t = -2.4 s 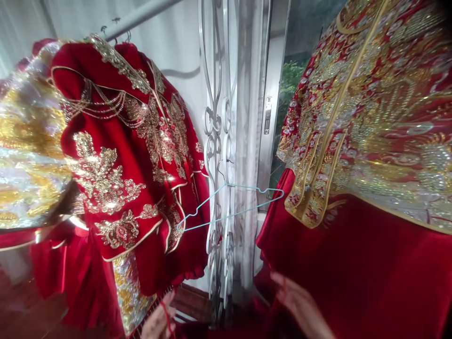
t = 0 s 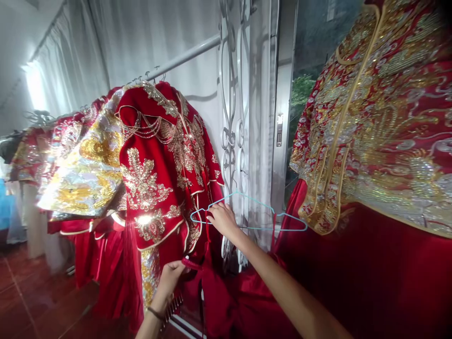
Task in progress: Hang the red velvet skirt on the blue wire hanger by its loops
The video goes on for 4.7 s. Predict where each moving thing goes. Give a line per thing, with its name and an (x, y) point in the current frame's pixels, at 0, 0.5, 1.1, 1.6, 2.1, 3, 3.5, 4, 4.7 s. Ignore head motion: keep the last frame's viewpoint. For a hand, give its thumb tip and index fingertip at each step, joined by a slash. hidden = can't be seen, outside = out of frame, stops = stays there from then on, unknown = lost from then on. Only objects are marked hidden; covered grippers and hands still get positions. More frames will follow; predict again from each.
red velvet skirt: (233, 306) (224, 294) (231, 287) (236, 285) (244, 281) (236, 282) (234, 281) (242, 280) (254, 272)
left hand: (190, 260)/(189, 272) (189, 229)/(188, 222) (203, 220)/(203, 222) (209, 217)/(207, 217) (209, 218)/(205, 222) (195, 223)/(197, 218) (189, 220)/(193, 220) (200, 218)/(199, 213) (271, 214)/(270, 215)
right hand: (208, 214)/(208, 213) (215, 211)/(209, 208) (271, 229)/(263, 223) (296, 275)/(298, 275) (306, 221)/(302, 215) (259, 202)/(253, 201) (203, 217)/(204, 220) (223, 206)/(219, 197) (305, 210)/(300, 215)

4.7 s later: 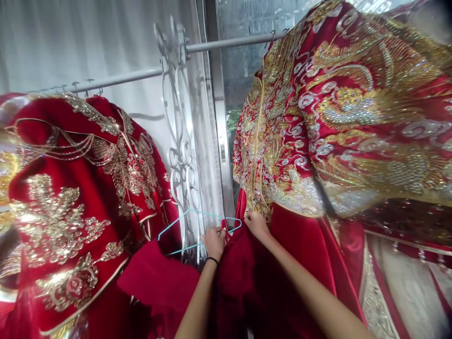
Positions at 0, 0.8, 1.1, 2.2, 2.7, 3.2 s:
red velvet skirt: (215, 297) (197, 310) (199, 311) (203, 332) (204, 319) (205, 318)
left hand: (223, 228)/(223, 229) (160, 237)/(158, 231) (145, 245)/(147, 246) (159, 313)/(147, 292) unknown
right hand: (247, 218)/(245, 223) (232, 220)/(230, 214) (228, 222)/(227, 225) (236, 284)/(234, 264) unknown

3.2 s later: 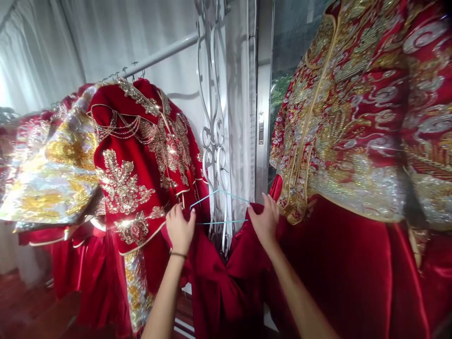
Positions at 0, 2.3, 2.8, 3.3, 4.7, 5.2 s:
red velvet skirt: (226, 278) hidden hidden (234, 312) (232, 277) (228, 279)

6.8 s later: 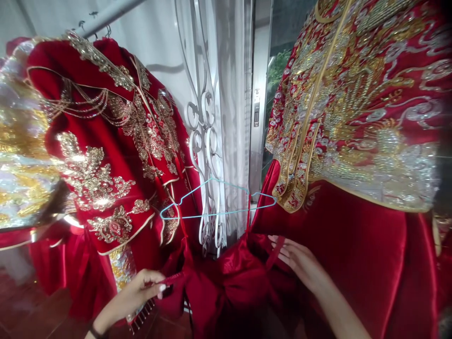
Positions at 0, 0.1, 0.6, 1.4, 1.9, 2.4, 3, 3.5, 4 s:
red velvet skirt: (226, 292) (223, 295) (215, 275) (219, 261) (214, 268) (213, 269) (217, 264) (216, 263) (213, 264)
blue wire hanger: (215, 199) (215, 199) (215, 199) (215, 201) (213, 200) (213, 200) (213, 198) (213, 200) (205, 201)
left hand: (164, 284)/(165, 290) (159, 283)/(166, 279) (151, 249)/(153, 249) (177, 205)/(177, 207) (165, 225)/(160, 210) (150, 218)/(155, 221) (170, 197)/(180, 201) (173, 205)/(178, 210) (168, 200)/(175, 202)
right hand: (280, 242)/(275, 238) (277, 242)/(275, 232) (273, 215)/(273, 206) (261, 193)/(260, 199) (267, 208)/(269, 195) (274, 202)/(264, 189) (262, 195)/(252, 196) (247, 189)/(242, 192) (205, 200)/(197, 193)

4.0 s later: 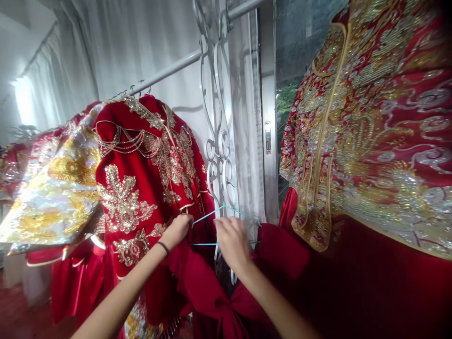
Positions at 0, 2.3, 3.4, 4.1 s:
red velvet skirt: (230, 303) (235, 334) (235, 316) (233, 324)
blue wire hanger: (220, 227) (228, 220) (227, 224) (226, 225)
left hand: (185, 224)/(191, 226) (192, 323)/(190, 322) (187, 232)/(186, 228) (184, 235)/(185, 235)
right hand: (222, 228)/(214, 220) (268, 314)/(266, 318) (270, 228)/(272, 221) (271, 230)/(275, 226)

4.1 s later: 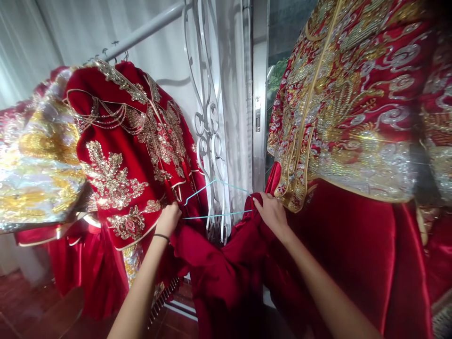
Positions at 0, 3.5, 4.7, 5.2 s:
red velvet skirt: (222, 273) (234, 276) (226, 268) (222, 272)
left hand: (177, 210)/(178, 210) (168, 253)/(169, 243) (182, 211)/(182, 210) (188, 208)/(182, 212)
right hand: (256, 199)/(260, 196) (277, 239)/(272, 236) (278, 197)/(273, 196) (275, 203)/(269, 203)

